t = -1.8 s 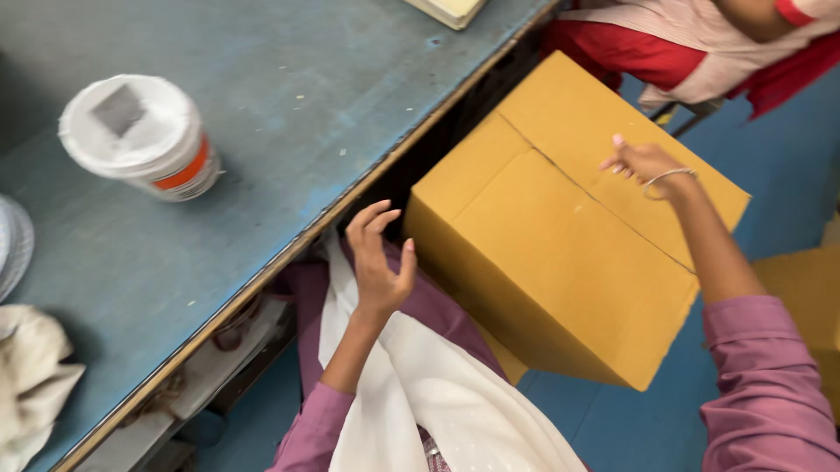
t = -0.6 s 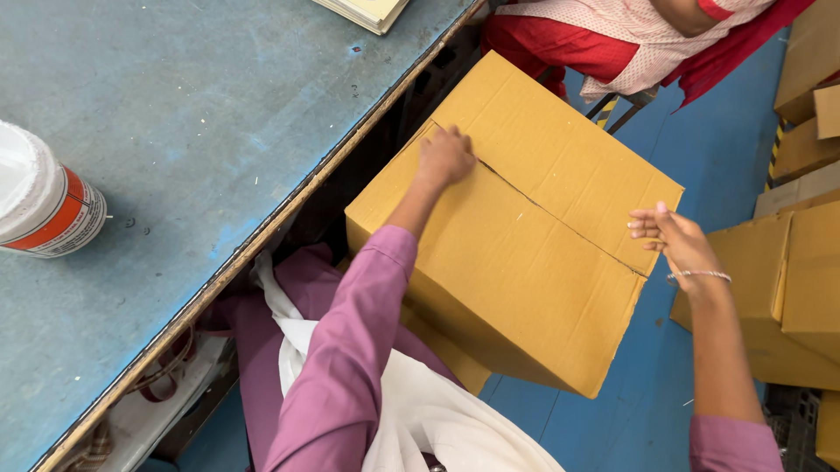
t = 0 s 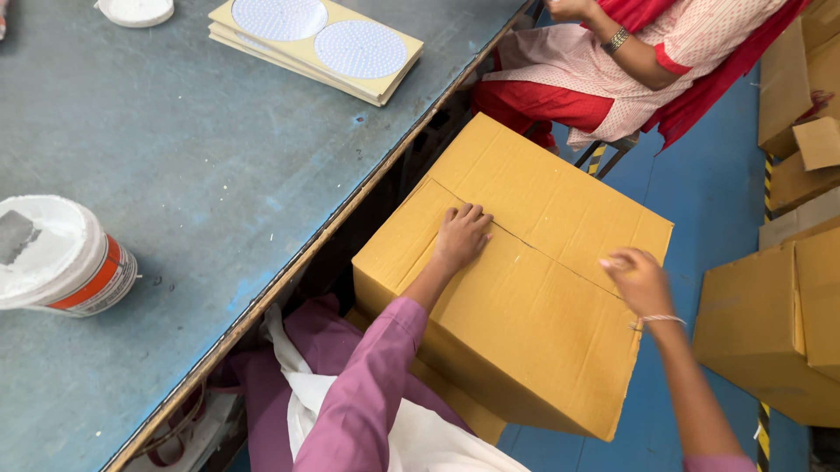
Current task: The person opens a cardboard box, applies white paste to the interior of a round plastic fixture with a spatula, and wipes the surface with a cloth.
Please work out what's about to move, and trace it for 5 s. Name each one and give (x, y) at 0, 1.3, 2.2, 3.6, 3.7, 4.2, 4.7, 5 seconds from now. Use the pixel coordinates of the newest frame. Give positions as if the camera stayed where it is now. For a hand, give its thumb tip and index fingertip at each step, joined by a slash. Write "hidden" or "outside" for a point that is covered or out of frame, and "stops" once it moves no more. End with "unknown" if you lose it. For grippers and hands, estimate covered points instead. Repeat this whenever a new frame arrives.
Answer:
yellow-brown cardboard box: (512, 273) (518, 258) (506, 269) (505, 274) (501, 288) (500, 300) (513, 287) (533, 283)
left hand: (490, 235)/(486, 218) (477, 233)/(479, 223) (475, 229)/(476, 220) (413, 364)/(395, 350) (388, 397)/(376, 388) (361, 427)/(366, 398) (368, 415)/(368, 380) (399, 383)/(388, 343)
right hand: (603, 263)/(613, 257) (570, 128)/(605, 96) (537, 145)/(558, 159) outside/(559, 433) outside/(526, 453) outside outside/(483, 462) outside/(486, 433)

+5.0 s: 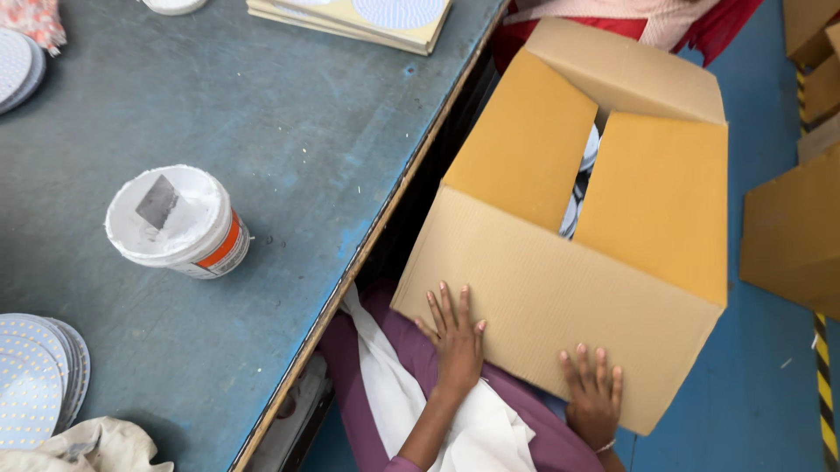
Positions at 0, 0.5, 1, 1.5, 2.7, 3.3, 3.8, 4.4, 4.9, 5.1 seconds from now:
yellow-brown cardboard box: (575, 223) (555, 221) (559, 201) (586, 194) (578, 172) (625, 111) (553, 193) (567, 197) stops
round white plastic fixture: hidden hidden hidden hidden hidden (585, 246) (585, 246) (593, 246) (591, 239) (630, 243)
left hand: (480, 321)/(463, 289) (493, 287)/(484, 249) (476, 297)/(479, 248) (469, 300)/(478, 247) (425, 176)/(421, 138) (445, 202)/(452, 184) (467, 264)/(481, 256) (380, 314)/(391, 306) (353, 346)/(362, 339) (357, 346)/(368, 341)
right hand: (583, 389)/(564, 354) (549, 378)/(542, 348) (548, 369)/(532, 340) (536, 250)/(547, 238) (538, 239)/(554, 241) (807, 243)/(796, 239) (666, 277)/(648, 283) (567, 277)/(584, 230) (611, 266)/(605, 230) (656, 230)/(655, 209)

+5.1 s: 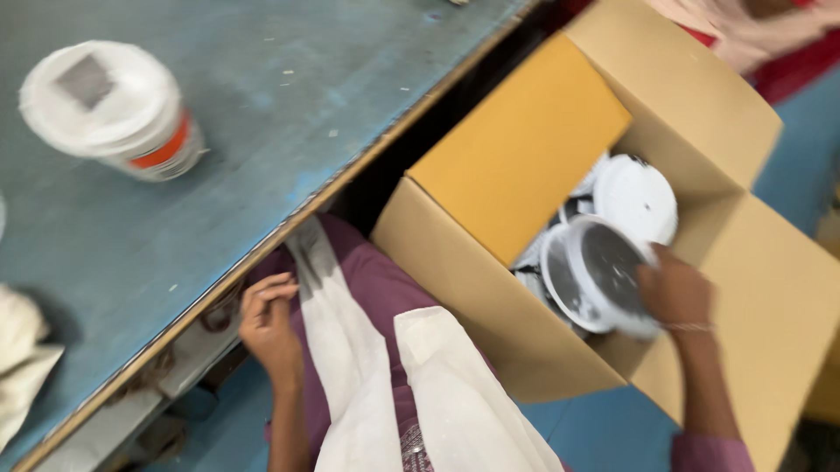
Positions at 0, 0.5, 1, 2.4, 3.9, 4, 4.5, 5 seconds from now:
round white plastic fixture: (613, 273) (457, 212) (300, 232) (325, 105) (222, 150) stops
flat metal spatula: (84, 81) (84, 81) (84, 81) (84, 81) outside (0, 43) (13, 43) outside
left hand: (282, 289)/(294, 289) (274, 273)/(312, 232) (186, 276)/(243, 228) (195, 197)/(107, 201) (112, 253)/(36, 256) (107, 264)/(42, 263) (118, 272)/(60, 268) (125, 277)/(66, 277)
right hand: (645, 269)/(653, 248) (537, 170)/(524, 162) (387, 173)/(367, 169) (375, 56)/(374, 54) (7, 16)/(9, 13) (13, 15)/(11, 11) (29, 8)/outside outside

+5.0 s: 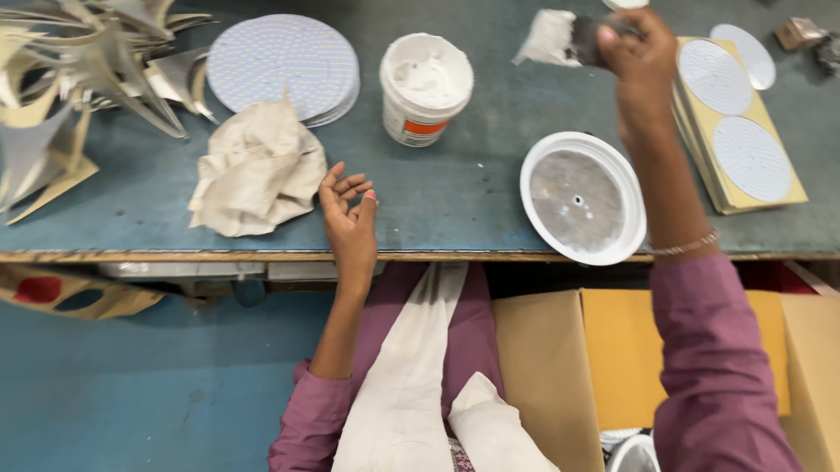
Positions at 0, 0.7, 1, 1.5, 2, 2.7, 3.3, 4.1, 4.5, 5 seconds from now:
round white plastic fixture: (581, 199) (605, 196) (602, 190) (599, 189) (597, 190) (592, 179) (592, 172) (601, 181) (605, 190) (601, 192)
flat metal spatula: (570, 39) (612, 179) (610, 187) (608, 210) (610, 221) (577, 206) (573, 193) (563, 154) (593, 139) (577, 154)
left hand: (372, 194)/(344, 165) (548, 176)/(529, 178) (541, 177)/(523, 177) (540, 176)/(524, 179) (544, 169)/(531, 182) stops
right hand: (600, 33)/(608, 24) (630, 201)/(618, 185) (627, 224)/(608, 202) (632, 238)/(606, 227) (649, 246)/(626, 223) (574, 202)/(573, 195) (571, 182)/(568, 182) (566, 142)/(562, 142) (605, 140)/(611, 129) (583, 167)/(575, 156)

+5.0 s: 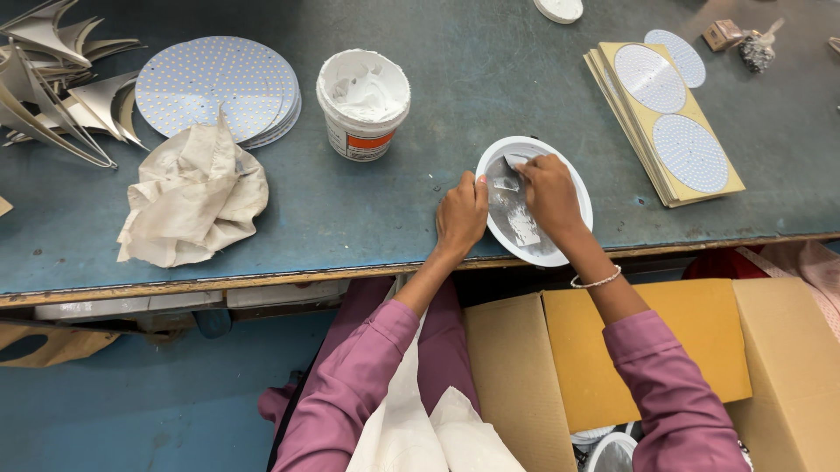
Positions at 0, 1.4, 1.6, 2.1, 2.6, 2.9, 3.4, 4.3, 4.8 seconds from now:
round white plastic fixture: (533, 201) (530, 207) (531, 208) (533, 205) (535, 202) (536, 204) (530, 205) (524, 229) (524, 229)
flat metal spatula: (517, 164) (540, 174) (566, 180) (559, 183) (523, 185) (494, 188) (496, 215) (534, 209) (353, 216)
crumpled off-white cloth: (194, 194) (194, 194) (194, 194) (194, 194) (194, 194) (194, 194) (194, 194) (194, 194) (218, 190)
left hand: (483, 177)/(476, 190) (483, 176)/(479, 190) (482, 177)/(478, 191) (480, 173)/(480, 187) (477, 172)/(480, 194) (475, 173)/(477, 195) (473, 173)/(475, 194) (247, 208)/(250, 204) (208, 208)/(178, 197)
right hand: (527, 176)/(517, 166) (562, 183)/(556, 174) (578, 173)/(570, 173) (570, 183)/(560, 176) (533, 198)/(534, 182) (490, 211)/(489, 194) (496, 226)/(499, 227) (548, 204)/(536, 194) (381, 212)/(367, 204)

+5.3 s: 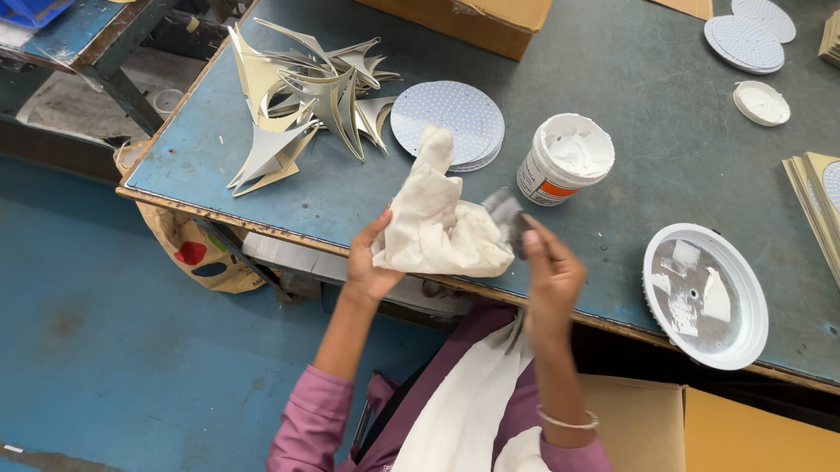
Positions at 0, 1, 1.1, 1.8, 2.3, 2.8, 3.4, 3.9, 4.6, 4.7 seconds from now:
flat metal spatula: (508, 220) (425, 262) hidden hidden hidden hidden (402, 254) (416, 257) (427, 259) hidden
crumpled off-white cloth: (437, 220) (440, 231) (429, 230) (418, 247) (445, 249) (451, 254) (432, 228) (433, 219) (418, 221) (418, 208)
left hand: (387, 211)/(411, 197) (390, 220)/(413, 208) (391, 225)/(419, 210) (376, 230)/(400, 230) (385, 220)/(420, 235) (415, 211)/(436, 246) (370, 195)/(400, 183) (368, 216)/(393, 195) (391, 211)/(416, 197) (393, 201)/(413, 197)
right hand: (529, 236)/(527, 219) (473, 245)/(479, 241) (437, 279)/(437, 255) (431, 288)/(417, 267) (427, 283)/(420, 285) (453, 284)/(459, 272) (500, 290)/(476, 258) (475, 266)/(474, 249) (439, 252)/(427, 232) (435, 266)/(414, 246)

